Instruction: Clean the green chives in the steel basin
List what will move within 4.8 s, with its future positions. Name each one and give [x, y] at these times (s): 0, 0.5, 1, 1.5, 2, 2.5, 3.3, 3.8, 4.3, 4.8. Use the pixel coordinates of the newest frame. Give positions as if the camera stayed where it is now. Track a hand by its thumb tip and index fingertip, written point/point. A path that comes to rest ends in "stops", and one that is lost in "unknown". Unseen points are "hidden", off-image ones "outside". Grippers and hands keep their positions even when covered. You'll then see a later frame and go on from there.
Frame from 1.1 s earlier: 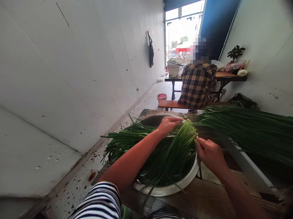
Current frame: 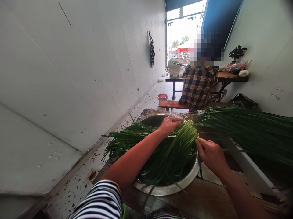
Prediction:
skewered bunch of green chives: [180, 145] [180, 145] [181, 145] [181, 145] [180, 144] [186, 147] [183, 134] [180, 163] [183, 164] [185, 164]
left hand: [182, 122]/[185, 120] [182, 122]/[185, 120] [183, 122]/[184, 120] [183, 123]/[185, 120] [183, 125]/[185, 122] [193, 133]/[199, 133] [167, 173]/[171, 164] [195, 143]/[195, 142] [200, 145]/[200, 151] [199, 150]/[193, 155]
right hand: [195, 141]/[194, 144] [196, 141]/[194, 144] [196, 141]/[195, 146] [196, 142]/[196, 147] [195, 142]/[192, 141] [215, 146]/[205, 142] [221, 140]/[208, 137] [205, 174]/[197, 170] [208, 178]/[198, 178] [209, 179]/[200, 178]

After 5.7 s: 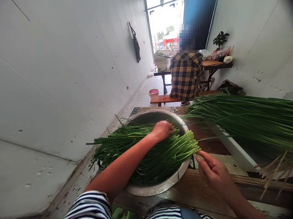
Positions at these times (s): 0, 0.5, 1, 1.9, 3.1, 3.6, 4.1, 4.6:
left hand: [173, 132]/[173, 131] [174, 126]/[174, 125] [177, 124]/[178, 124] [178, 124]/[179, 126] [173, 123]/[175, 122] [169, 129]/[170, 129] [174, 123]/[176, 123] [177, 125]/[177, 125]
right hand: [195, 156]/[190, 153] [190, 145]/[191, 152] [191, 146]/[192, 154] stops

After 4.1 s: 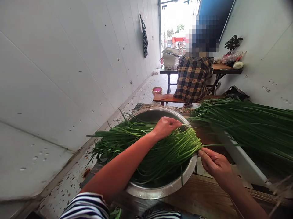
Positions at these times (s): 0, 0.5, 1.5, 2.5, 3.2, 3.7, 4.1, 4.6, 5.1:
left hand: [181, 125]/[182, 125] [183, 128]/[183, 127] [182, 128]/[183, 127] [185, 130]/[186, 129] [167, 126]/[168, 126] [175, 125]/[176, 124] [182, 127]/[182, 126] stops
right hand: [198, 151]/[193, 156] [198, 152]/[196, 159] [198, 152]/[194, 157] [197, 152]/[199, 160] [196, 152]/[200, 162] [196, 152]/[196, 158] [196, 152]/[197, 160] [196, 153]/[197, 159] [196, 153]/[199, 161]

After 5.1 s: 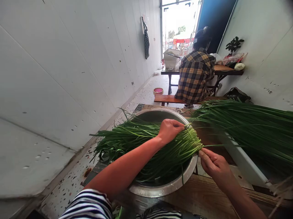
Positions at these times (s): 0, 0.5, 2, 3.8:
skewered bunch of green chives: [179, 148] [180, 149] [186, 124] outside
left hand: [184, 127]/[185, 127] [185, 128]/[186, 128] [159, 141]/[162, 140] [222, 102]/[219, 117]
right hand: [197, 153]/[200, 161] [197, 153]/[201, 161] [234, 122]/[224, 131] unknown

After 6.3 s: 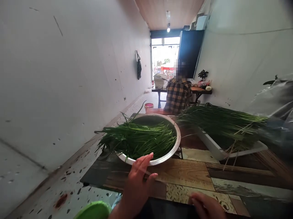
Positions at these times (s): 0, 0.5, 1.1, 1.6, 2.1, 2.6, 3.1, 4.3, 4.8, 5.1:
loose pile of green chives: [139, 138] [139, 138] [139, 138] [139, 138] [137, 145] [138, 142] [142, 150] [150, 146] [143, 146] [144, 146]
thin bamboo skewer: hidden [161, 162] [169, 146] [164, 148] [165, 148] [167, 152] [163, 150] [165, 150] [168, 151] [182, 128]
left hand: [154, 174]/[155, 158] [159, 166]/[161, 156] [149, 158]/[149, 156] [149, 175]/[147, 179] [161, 169]/[154, 142] [152, 149]/[154, 144] [145, 135]/[146, 128] [141, 156]/[151, 134] [142, 165]/[149, 136] unknown

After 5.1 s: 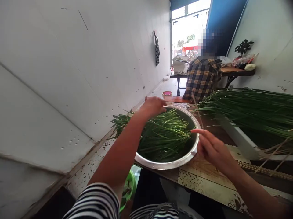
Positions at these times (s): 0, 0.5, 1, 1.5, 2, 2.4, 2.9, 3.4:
thin bamboo skewer: [199, 116] [185, 107] [178, 116] [180, 117] [181, 114] stops
right hand: [197, 136]/[190, 131] [187, 118]/[184, 115] [183, 125]/[179, 122] [181, 121]/[179, 117] [183, 120]/[181, 116] stops

